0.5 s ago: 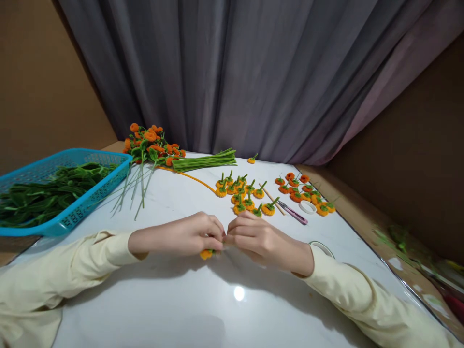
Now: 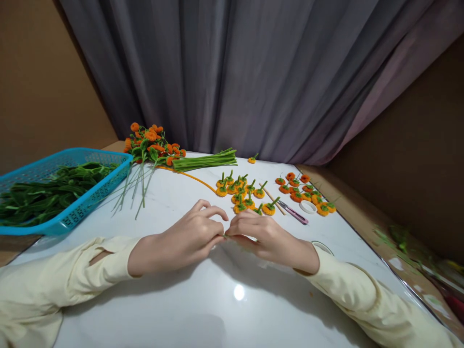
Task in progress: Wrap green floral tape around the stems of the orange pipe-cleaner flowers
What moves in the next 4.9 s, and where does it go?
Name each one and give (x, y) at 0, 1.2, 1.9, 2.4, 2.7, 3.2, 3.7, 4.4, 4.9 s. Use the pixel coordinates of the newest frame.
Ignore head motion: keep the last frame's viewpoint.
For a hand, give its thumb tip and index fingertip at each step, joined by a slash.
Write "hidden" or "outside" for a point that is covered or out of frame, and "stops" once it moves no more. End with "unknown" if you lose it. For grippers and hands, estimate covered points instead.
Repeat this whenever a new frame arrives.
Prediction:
yellow-orange pipe-cleaner flower: hidden (211, 243) (209, 247) (213, 241) (217, 236) (216, 238) (215, 230) (215, 234) (216, 237)
strip of green floral tape: hidden (231, 247) (253, 253) (275, 265) (281, 255) (244, 273) (256, 233) (270, 250) (246, 266)
left hand: (224, 235)/(220, 249) (226, 243)/(217, 245) (224, 235)/(218, 243) (231, 231)/(225, 236) (234, 229)/(228, 232) (233, 232)/(227, 232) (230, 221)/(226, 223) (231, 226)/(226, 229) (232, 228)/(227, 230)
right hand: (231, 238)/(227, 243) (230, 242)/(225, 244) (230, 244)/(231, 242) (257, 246)/(265, 245) (265, 247)/(273, 243) (266, 263)/(262, 254) (259, 252)/(255, 242) (312, 276)/(292, 263) (255, 238)/(249, 215)

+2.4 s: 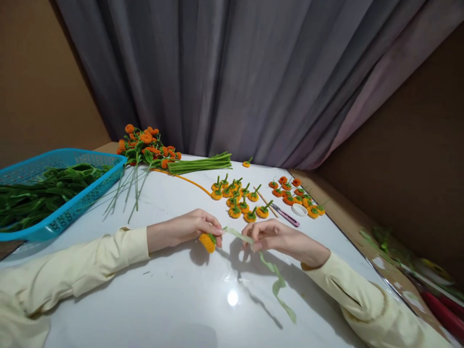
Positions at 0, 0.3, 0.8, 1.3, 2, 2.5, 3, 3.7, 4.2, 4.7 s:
yellow-orange pipe-cleaner flower: (208, 243) (212, 238) (211, 240) (210, 233) (211, 236) stops
strip of green floral tape: (268, 265) (273, 255) (239, 274) (250, 235) (263, 251) (240, 267) (252, 265) (264, 248) stops
left hand: (226, 233)/(221, 237) (228, 231)/(223, 234) (228, 233)/(222, 234) (225, 223)/(221, 225) (226, 228)/(221, 231) (227, 230)/(222, 232) stops
right hand: (251, 247)/(258, 246) (259, 248)/(266, 243) (260, 263)/(256, 256) (253, 253)/(249, 243) (302, 275)/(284, 262) (250, 239)/(243, 217) (244, 240)/(237, 215) (264, 247)/(256, 228) (271, 257)/(258, 225) (271, 260)/(258, 233)

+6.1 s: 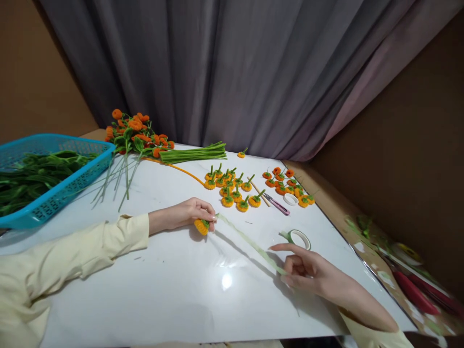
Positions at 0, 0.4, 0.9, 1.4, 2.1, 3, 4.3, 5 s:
yellow-orange pipe-cleaner flower: (202, 227) (202, 227) (203, 231) (202, 236) (199, 248) hidden (197, 242) (198, 243)
strip of green floral tape: (254, 246) (255, 249) (257, 245) (219, 230) (220, 237) (220, 243) (220, 232) (250, 259)
left hand: (217, 219)/(213, 221) (216, 219)/(213, 221) (218, 225)/(215, 226) (220, 231)/(216, 233) (221, 242)/(213, 249) (221, 254)/(212, 261) (219, 241)/(209, 257) (217, 229)/(215, 239)
right hand: (281, 276)/(268, 252) (287, 284)/(277, 271) (273, 234)/(267, 234) (217, 226)/(219, 239) (229, 239)/(223, 245) (226, 247)/(221, 255) (223, 244)/(224, 245) (233, 233)/(225, 241)

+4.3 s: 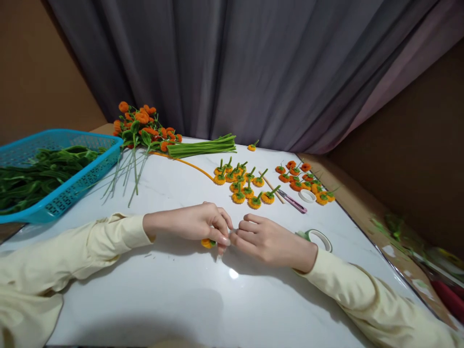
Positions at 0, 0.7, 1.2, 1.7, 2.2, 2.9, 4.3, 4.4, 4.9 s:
yellow-orange pipe-cleaner flower: (208, 243) (210, 244) (211, 246) (210, 247) (209, 249) (214, 229) (208, 236) stops
strip of green floral tape: (233, 233) (266, 264) (264, 270) (262, 264) (264, 267) (258, 261) (253, 268) stops
pink thread snips: (292, 201) (292, 201) (292, 201) (292, 201) (292, 201) (289, 195) (247, 232) (247, 233) (243, 232)
left hand: (232, 243)/(221, 260) (229, 230)/(227, 240) (233, 246)/(225, 250) (230, 234)/(225, 246) (239, 243)/(221, 251) (238, 217)/(229, 227) (231, 234)/(225, 242) stops
right hand: (236, 245)/(237, 245) (247, 233)/(237, 241) (239, 244)/(241, 252) (249, 235)/(240, 245) (239, 241)/(236, 243) (294, 198)/(292, 199) (256, 235)/(259, 234) (255, 235)/(257, 235) (248, 234)/(253, 236)

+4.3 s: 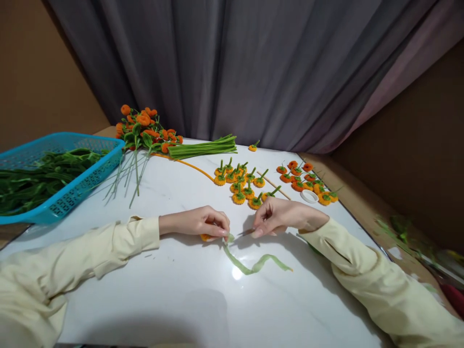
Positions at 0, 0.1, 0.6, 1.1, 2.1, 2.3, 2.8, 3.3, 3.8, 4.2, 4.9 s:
right hand: (255, 236)/(258, 235) (255, 236)/(257, 236) (247, 235)/(252, 237) (245, 234)/(249, 238) (243, 235)/(246, 239) (242, 233)/(243, 240) (250, 230)/(250, 236) (250, 231)/(252, 235) (249, 230)/(247, 237) (246, 228)/(247, 238) (241, 230)/(242, 242)

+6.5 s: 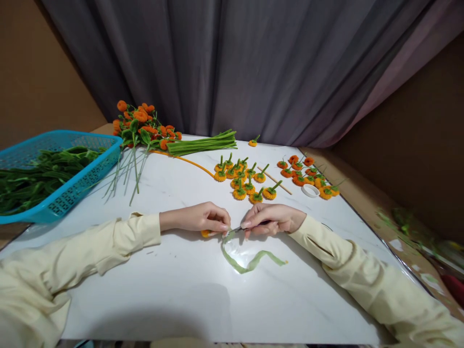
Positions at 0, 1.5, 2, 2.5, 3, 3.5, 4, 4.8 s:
yellow-orange pipe-cleaner flower: (206, 233) (213, 234) (215, 230) (217, 231) (221, 228) (239, 227) hidden hidden
strip of green floral tape: (248, 268) (249, 268) (248, 261) (251, 261) (247, 254) (248, 241) (264, 245) (268, 250)
pink thread snips: (239, 229) (318, 249) stops
red-handled pliers: (454, 283) (454, 283) (463, 291) outside (293, 273) (264, 268) (252, 265) (250, 265)
left hand: (231, 230)/(224, 237) (236, 223)/(228, 232) (237, 218)/(230, 227) (239, 217)/(229, 227) (241, 209)/(234, 220) (254, 203)/(248, 215) (255, 211)/(250, 223) (252, 213)/(248, 227)
right hand: (243, 225)/(245, 238) (365, 258)/(351, 242) (448, 286)/outside outside/(454, 274) (311, 268)/(283, 268) (283, 257)/(247, 259) (261, 253)/(237, 256) (252, 253)/(233, 255)

